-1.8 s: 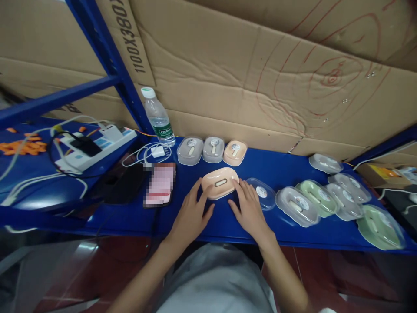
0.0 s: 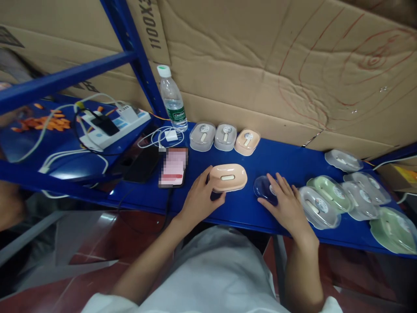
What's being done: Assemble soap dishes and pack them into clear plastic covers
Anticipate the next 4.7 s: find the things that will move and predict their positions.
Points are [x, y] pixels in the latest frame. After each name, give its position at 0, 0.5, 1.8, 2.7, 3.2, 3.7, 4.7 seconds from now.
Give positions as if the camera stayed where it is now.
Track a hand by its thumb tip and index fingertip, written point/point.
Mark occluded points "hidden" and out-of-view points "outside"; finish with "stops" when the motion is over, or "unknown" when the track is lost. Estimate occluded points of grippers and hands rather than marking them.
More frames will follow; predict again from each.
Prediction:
peach soap dish tray: [228, 177] [238, 189] [251, 181] stops
clear plastic cover: [268, 189] [241, 182] [253, 178] stops
gray soap dish: [318, 208] [318, 208] [321, 216] [302, 187] stops
green soap dish: [330, 194] [330, 194] [338, 195] [265, 145] stops
gray soap dish: [359, 201] [359, 201] [359, 201] [324, 181] [288, 179] stops
gray soap dish: [369, 187] [369, 187] [369, 187] [369, 187] [336, 171] [295, 148] [295, 148]
gray soap dish: [343, 161] [343, 161] [343, 161] [343, 161] [343, 161] [337, 157] [319, 153]
left hand: [220, 192]/[221, 177] [230, 204]/[230, 176] [227, 197]/[231, 176] [227, 197]/[229, 186] [227, 196]/[229, 186] [226, 196]/[229, 186] [245, 193]/[254, 180]
right hand: [260, 194]/[264, 175] [246, 196]/[240, 182] [296, 212]/[311, 193] [340, 188]/[344, 177] [334, 176]/[341, 169] [331, 158]/[336, 154] unknown

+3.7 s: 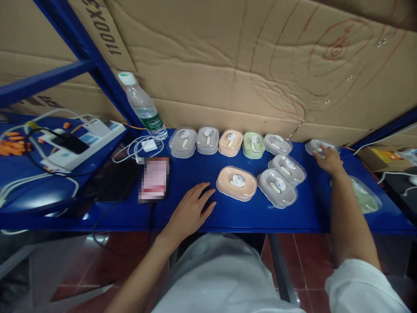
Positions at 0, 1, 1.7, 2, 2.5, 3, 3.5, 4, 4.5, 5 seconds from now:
peach soap dish tray: [237, 183] [238, 184] [229, 169] [226, 171] [220, 169] stops
clear plastic cover: [238, 181] [240, 182] [230, 166] [227, 168] [221, 166] stops
gray soap dish: [319, 148] [301, 146] stops
green soap dish: [364, 195] hidden [297, 162] [293, 167] [300, 171] stops
gray soap dish: [183, 143] [183, 143] [183, 143] [183, 143] [185, 139] [184, 138] [185, 136] [183, 133] [184, 132] [189, 132]
left hand: [213, 202]/[215, 190] [232, 196]/[240, 181] [231, 173]/[229, 163] [218, 169]/[219, 157] [189, 137]/[183, 129] [184, 135]/[185, 130] [190, 149]/[188, 140] [181, 132]/[182, 134] [180, 135]/[179, 135] [192, 137]/[186, 138]

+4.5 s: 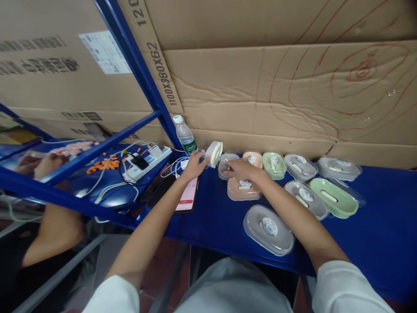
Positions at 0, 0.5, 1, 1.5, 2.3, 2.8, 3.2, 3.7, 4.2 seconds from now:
gray soap dish: [212, 154] [217, 154] [212, 156] [213, 153] [202, 154] stops
gray soap dish: [227, 165] [228, 164] [226, 164] [224, 164] [226, 159] [223, 155] [214, 155] [213, 163] [213, 163]
peach soap dish: [253, 160] [253, 160] [253, 160] [253, 160] [246, 166] [247, 167] [246, 168] [246, 162] [239, 153]
clear plastic cover: hidden hidden hidden hidden [248, 162] [249, 164] [252, 147] [248, 148] [248, 148]
left hand: [209, 157]/[208, 156] [218, 158]/[213, 158] [210, 158]/[207, 149] [212, 158]/[208, 145] [226, 176]/[228, 173] [227, 171]/[226, 167] [222, 171]/[229, 164] [245, 177]/[247, 171] [238, 163]/[238, 158]
right hand: [224, 173]/[226, 170] [222, 177]/[225, 171] [222, 173]/[225, 172] [223, 173]/[224, 170] [246, 168]/[243, 160] [249, 169]/[246, 155] [260, 151]/[260, 145] [252, 179]/[243, 171] [267, 170]/[262, 152]

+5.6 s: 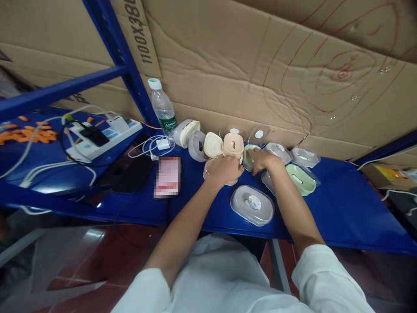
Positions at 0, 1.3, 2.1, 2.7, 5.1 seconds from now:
gray soap dish: [278, 153] [276, 153] [272, 154] [268, 153] [258, 152]
gray soap dish: [305, 156] [305, 156] [305, 156] [305, 156] [289, 142]
peach soap dish: [233, 145] [218, 141] stops
left hand: [241, 166]/[235, 169] [236, 153]/[240, 148] [248, 164]/[245, 166] [254, 169]/[250, 171] [251, 169]/[250, 172]
right hand: [254, 174]/[246, 155] [276, 152]/[276, 141] [260, 159]/[263, 154] [260, 156]/[263, 151] [287, 137]/[283, 136]

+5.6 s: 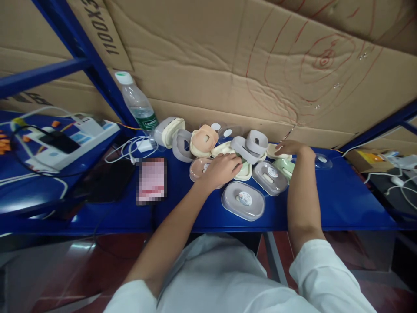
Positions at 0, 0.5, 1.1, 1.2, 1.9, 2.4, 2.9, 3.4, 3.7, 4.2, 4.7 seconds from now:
clear plastic cover: [205, 168] [205, 168] [205, 168] [205, 168] [205, 168] [205, 168] [205, 168] [205, 168] [212, 169] [207, 161] [210, 137]
gray soap dish: [243, 201] [243, 201] [246, 203] [247, 203] [250, 209] [246, 209] [243, 204] stops
gray soap dish: [270, 177] [270, 177] [259, 175] [259, 176] [259, 175] [252, 179] [242, 177] [261, 179] [274, 171] [274, 169] [288, 169]
clear plastic cover: [245, 198] [245, 198] [247, 200] [247, 199] [236, 195] [219, 209] [218, 200] [208, 132] [201, 139] stops
left hand: [240, 165]/[239, 167] [253, 180]/[249, 179] [251, 216]/[255, 199] [249, 221]/[254, 206] [251, 219]/[252, 213] [246, 225]/[250, 215] [221, 212]/[232, 207] [211, 133]/[216, 138] [215, 173]/[219, 163] [221, 165]/[220, 161] [211, 151]/[218, 149]
right hand: [275, 153]/[276, 148] [280, 142]/[277, 136] [260, 187]/[263, 165] [262, 187]/[265, 166] [267, 177]/[268, 163] [261, 190]/[256, 180] [263, 197]/[257, 185] [257, 199]/[254, 186] [262, 193]/[259, 182] [265, 190]/[263, 181] [276, 194]/[275, 184]

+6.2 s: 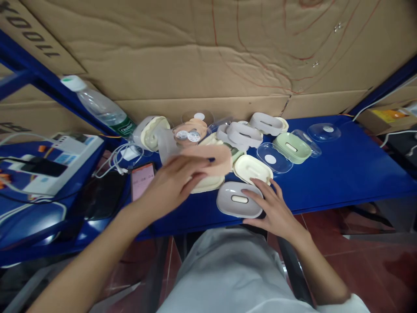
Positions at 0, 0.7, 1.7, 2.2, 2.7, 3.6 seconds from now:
peach soap dish tray: [203, 160] [183, 123] stops
cream soap dish base: [208, 182] [208, 182] [208, 182] [208, 182] [208, 182] [199, 176]
gray soap dish: [239, 199] [231, 203] [228, 191] [186, 137] [164, 115] [164, 114]
cream soap dish base: [253, 170] [253, 170] [260, 179] [262, 179] [266, 149] [234, 116]
left hand: [204, 173]/[210, 165] [208, 172]/[217, 161] [225, 208]/[230, 205] [183, 159]/[189, 151] [177, 139]/[179, 122] [193, 189]/[199, 187]
right hand: [244, 219]/[242, 192] [248, 210]/[245, 195] [254, 201]/[249, 184] [268, 199]/[261, 193] [280, 174]/[273, 173] [241, 214]/[236, 210]

